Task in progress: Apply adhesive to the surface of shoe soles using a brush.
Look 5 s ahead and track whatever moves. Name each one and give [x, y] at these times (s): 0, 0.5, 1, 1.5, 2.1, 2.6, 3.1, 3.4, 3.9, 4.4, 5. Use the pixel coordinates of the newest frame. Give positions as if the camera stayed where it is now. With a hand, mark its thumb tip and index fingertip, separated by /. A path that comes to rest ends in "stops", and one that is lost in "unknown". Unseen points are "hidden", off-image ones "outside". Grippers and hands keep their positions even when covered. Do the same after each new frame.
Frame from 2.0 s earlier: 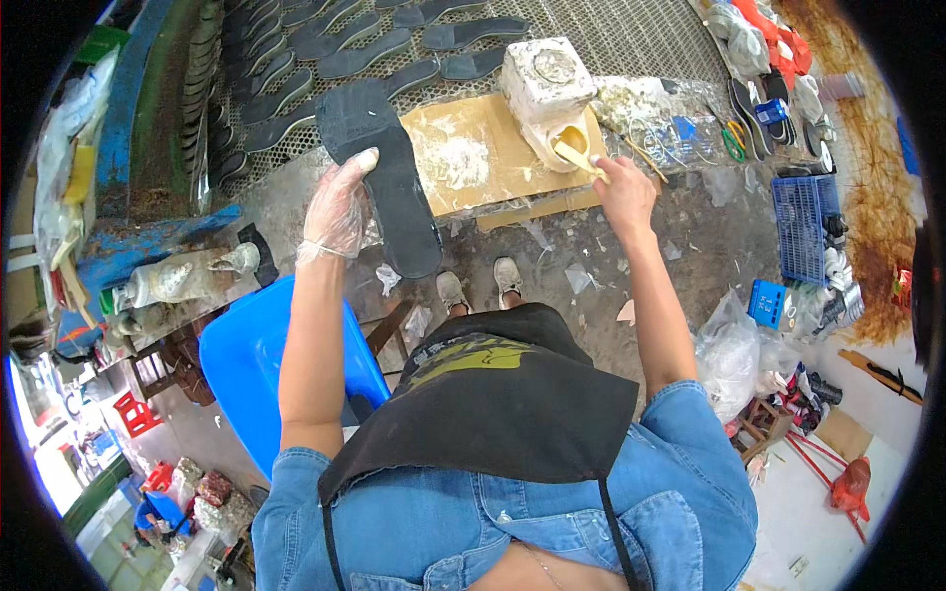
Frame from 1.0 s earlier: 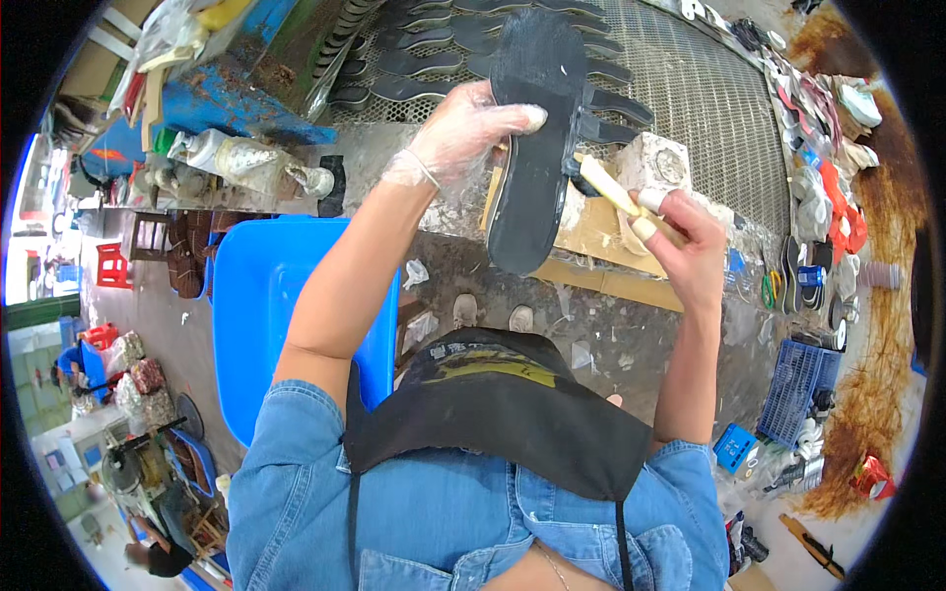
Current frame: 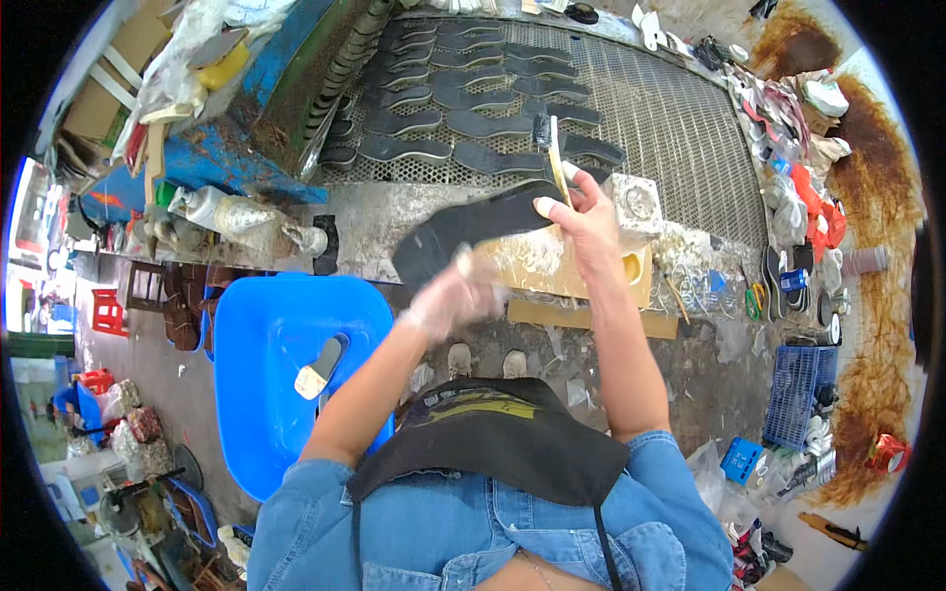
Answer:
black shoe sole: [473, 229] [483, 244] [486, 243] [480, 228] [480, 199] [477, 121] [536, 24] [549, 32] [537, 40] stops
glue brush with cream handle: [556, 160] [581, 165] [561, 181] [561, 268] [560, 222] [690, 204] [705, 180] [710, 212] [708, 205] [701, 151] [458, 227]
left hand: [469, 256]/[500, 266] [503, 227]/[495, 192] [490, 207]/[480, 175] [475, 161]/[477, 149] [482, 130]/[484, 129] [506, 77]/[499, 66] [565, 20]/[569, 18] [575, 30]/[575, 31] [562, 38]/[561, 34] [525, 76]/[526, 80] [405, 339]/[400, 333]
right hand: [544, 198]/[559, 167] [565, 203]/[579, 166] [577, 216]/[581, 188] [588, 283]/[580, 255] [592, 262]/[587, 234] [699, 227]/[699, 204] [706, 195]/[709, 188] [710, 220]/[713, 217] [706, 213]/[712, 213] [697, 160]/[695, 160] [479, 232]/[469, 219]

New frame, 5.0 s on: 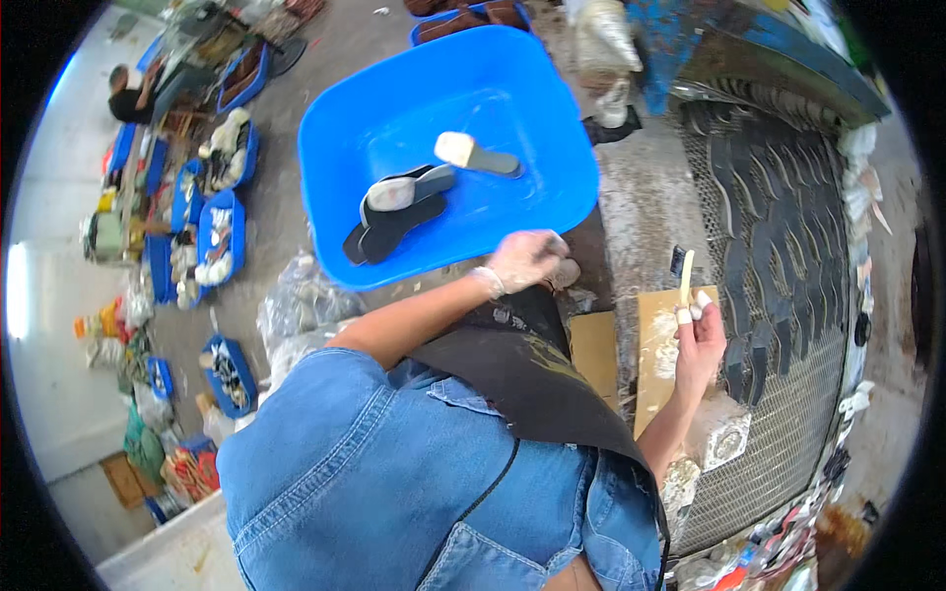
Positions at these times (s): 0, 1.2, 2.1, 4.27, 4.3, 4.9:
glue brush with cream handle: [686, 287] [665, 352] [634, 446] [690, 420] [696, 440] [642, 465]
green and white insole: [409, 188] [621, 273] [647, 291] [704, 332] [703, 331] [681, 318]
left hand: [554, 257]/[557, 248] [647, 202]/[657, 211] [662, 263]/[667, 263] [751, 308]/[757, 321] [747, 298]/[753, 313] [717, 280]/[720, 294]
right hand: [687, 312]/[695, 296] [639, 366]/[646, 361] [618, 463]/[628, 466] [668, 447]/[691, 436] [670, 459]/[689, 451] [627, 466]/[637, 466]

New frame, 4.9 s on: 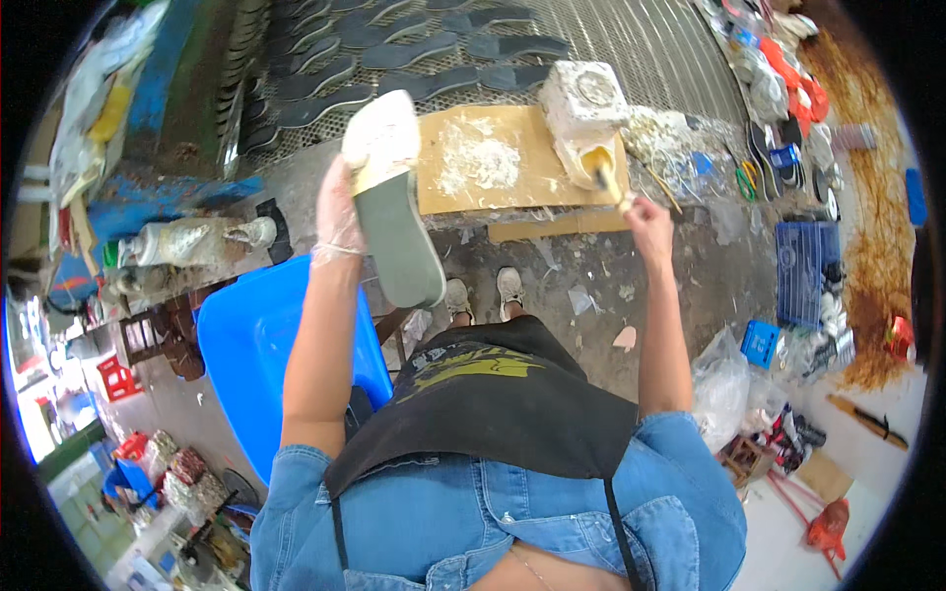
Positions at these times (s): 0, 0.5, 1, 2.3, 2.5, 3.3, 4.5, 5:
glue brush with cream handle: [615, 189] [507, 102] [473, 159] [433, 200] [464, 161] [448, 236] [489, 72] [472, 72]
green and white insole: [392, 199] [400, 202] [378, 179] [354, 188] [350, 196] [342, 177] [367, 117] [419, 185]
left hand: [353, 156]/[378, 140] [365, 148]/[398, 109] [332, 110]/[355, 88] [313, 111]/[340, 108] [314, 112]/[341, 118] [312, 104]/[335, 101] [293, 142]/[304, 112] [378, 268]/[361, 237]
right hand: [614, 208]/[616, 194] [539, 139]/[532, 106] [510, 200]/[494, 160] [482, 216]/[463, 172] [498, 203]/[487, 160] [477, 261]/[457, 223] [462, 123]/[490, 86] [450, 150]/[469, 76]

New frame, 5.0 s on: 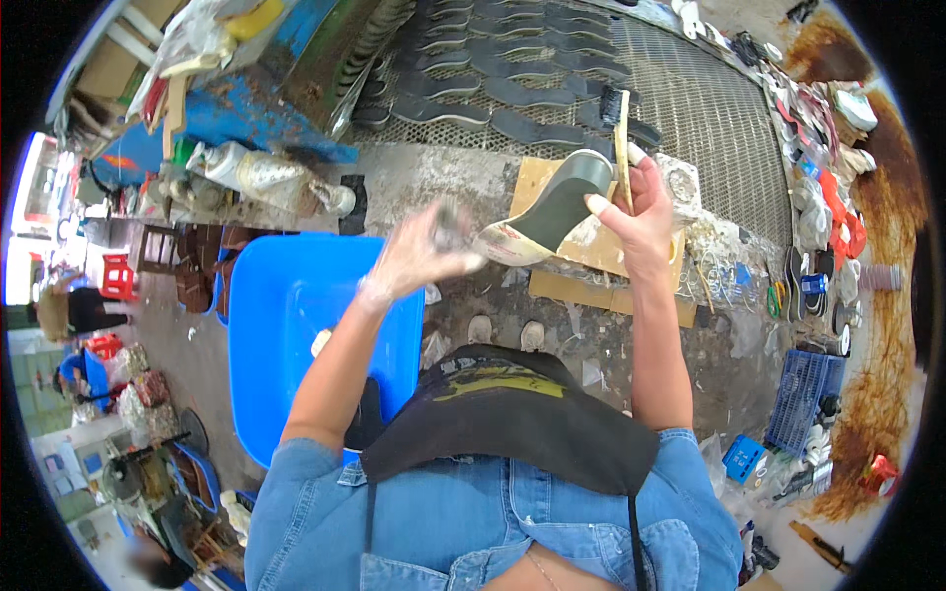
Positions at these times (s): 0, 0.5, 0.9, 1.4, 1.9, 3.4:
glue brush with cream handle: [622, 145] [574, 181] [619, 172] [618, 159] [630, 213] [606, 233]
green and white insole: [550, 214] [521, 194] [512, 187] [526, 179] [532, 205] [542, 200]
left hand: [482, 269]/[470, 239] [493, 212]/[493, 172] [484, 204]/[478, 165] [497, 201]/[490, 164] [524, 214]/[537, 177] [528, 144]/[555, 148]
right hand: [588, 197]/[616, 146] [606, 199]/[607, 174] [640, 195]/[638, 167] [653, 188]/[650, 159] [650, 245]/[653, 215] [628, 261]/[629, 230]

